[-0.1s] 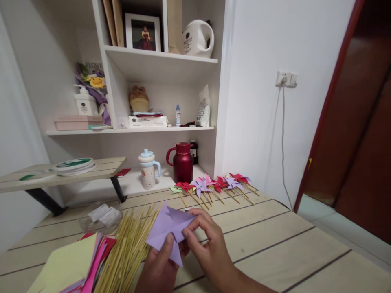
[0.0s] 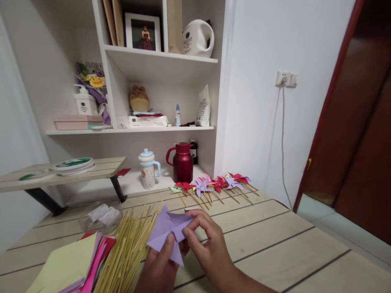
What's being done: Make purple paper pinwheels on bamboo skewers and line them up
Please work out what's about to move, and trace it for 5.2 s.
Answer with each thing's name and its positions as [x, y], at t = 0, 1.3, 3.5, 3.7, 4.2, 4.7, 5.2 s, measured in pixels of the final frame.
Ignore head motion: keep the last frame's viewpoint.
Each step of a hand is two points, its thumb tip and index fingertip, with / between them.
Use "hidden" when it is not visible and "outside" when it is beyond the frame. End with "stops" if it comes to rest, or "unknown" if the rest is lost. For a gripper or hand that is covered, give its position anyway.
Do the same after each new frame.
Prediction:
purple pinwheel paper: [169, 230] [169, 232] [178, 237] [180, 234] [182, 230] stops
left hand: [174, 234]/[174, 221] [176, 234]/[175, 240] [173, 254]/[173, 239] unknown
right hand: [187, 229]/[189, 238] [188, 219]/[188, 205] [182, 234]/[177, 227] [182, 232]/[180, 226] [187, 222]/[181, 223] [189, 220]/[182, 226] [184, 229]/[183, 225]

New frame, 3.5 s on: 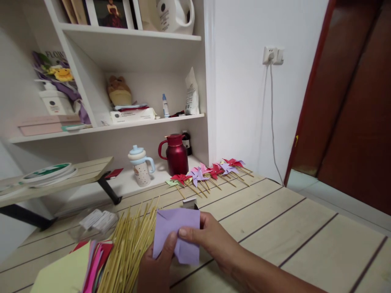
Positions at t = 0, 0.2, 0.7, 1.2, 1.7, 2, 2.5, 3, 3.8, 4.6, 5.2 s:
purple pinwheel paper: [177, 233] [179, 230] [180, 226] [179, 225] [181, 226] [182, 225] [180, 226] [180, 228] [173, 231] [160, 230] [160, 229]
right hand: [179, 231]/[174, 223] [180, 228]/[177, 221] [184, 217]/[179, 218] [186, 214]/[179, 221] [181, 225]/[180, 220] [183, 219]/[182, 218] [181, 224]/[181, 221] [180, 226]/[180, 222] [184, 217]/[187, 217] [189, 220]/[183, 218] [186, 234]/[170, 230]

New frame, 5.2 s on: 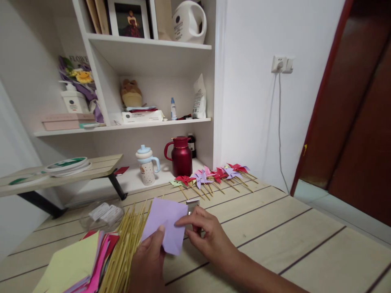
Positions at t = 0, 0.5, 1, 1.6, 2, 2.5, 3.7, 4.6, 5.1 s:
purple pinwheel paper: [165, 224] [167, 223] [170, 221] [173, 222] [174, 222] [174, 223] [184, 226] [186, 228] [191, 214]
right hand: [189, 231]/[175, 225] [179, 241]/[178, 240] [183, 231]/[184, 236] [185, 229]/[187, 235] [186, 229]/[189, 236] [186, 229]/[190, 236] [186, 231]/[189, 226] [188, 233]/[189, 231] [194, 214]/[190, 212]

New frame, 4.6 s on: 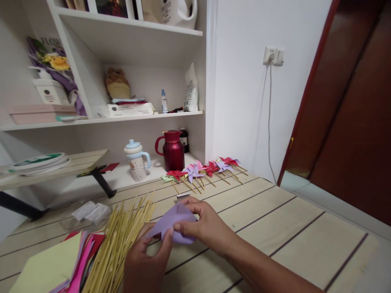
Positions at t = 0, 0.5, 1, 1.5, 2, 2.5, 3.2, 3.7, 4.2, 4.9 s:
purple pinwheel paper: [173, 224] [178, 209] [175, 214] [174, 216] [173, 219] [166, 223] [170, 224] [174, 224] [177, 214] [172, 222]
left hand: [174, 230]/[172, 234] [144, 217]/[147, 209] [170, 224]/[169, 223] [171, 225]/[174, 221] [171, 224]/[170, 225] [165, 225]/[165, 230] [166, 228]/[164, 230] [173, 227]/[170, 228] [173, 226]/[168, 223] [171, 228]/[168, 232]
right hand: [175, 228]/[176, 227] [181, 209]/[178, 207] [177, 214]/[173, 210] [174, 217]/[173, 212] [173, 220]/[171, 214] [172, 219]/[168, 218] [170, 224]/[168, 213] [172, 223]/[170, 219] unknown

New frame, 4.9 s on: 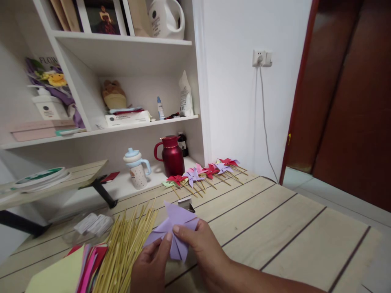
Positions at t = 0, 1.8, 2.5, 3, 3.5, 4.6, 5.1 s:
purple pinwheel paper: [174, 230] [148, 232] [150, 232] [152, 231] [158, 230] [163, 229] [163, 229]
left hand: [173, 235]/[170, 239] [151, 233]/[153, 235] [155, 236]/[153, 234] [160, 247]/[160, 239] unknown
right hand: [173, 228]/[172, 222] [182, 218]/[178, 205] [171, 243]/[160, 240] [168, 244]/[161, 243] [171, 235]/[170, 242] [172, 235]/[177, 245] [172, 235]/[177, 246]

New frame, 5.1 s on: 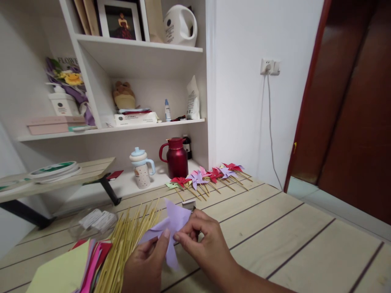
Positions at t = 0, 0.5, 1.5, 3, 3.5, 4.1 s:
purple pinwheel paper: [170, 228] [164, 228] [180, 234] [181, 224] [179, 230] [182, 220]
left hand: [176, 238]/[172, 239] [167, 229]/[167, 229] [181, 239]/[181, 236] unknown
right hand: [178, 234]/[183, 245] [183, 223]/[181, 211] [183, 242]/[186, 234] [182, 221]/[184, 221] [179, 227]/[182, 226] [185, 219]/[184, 217]

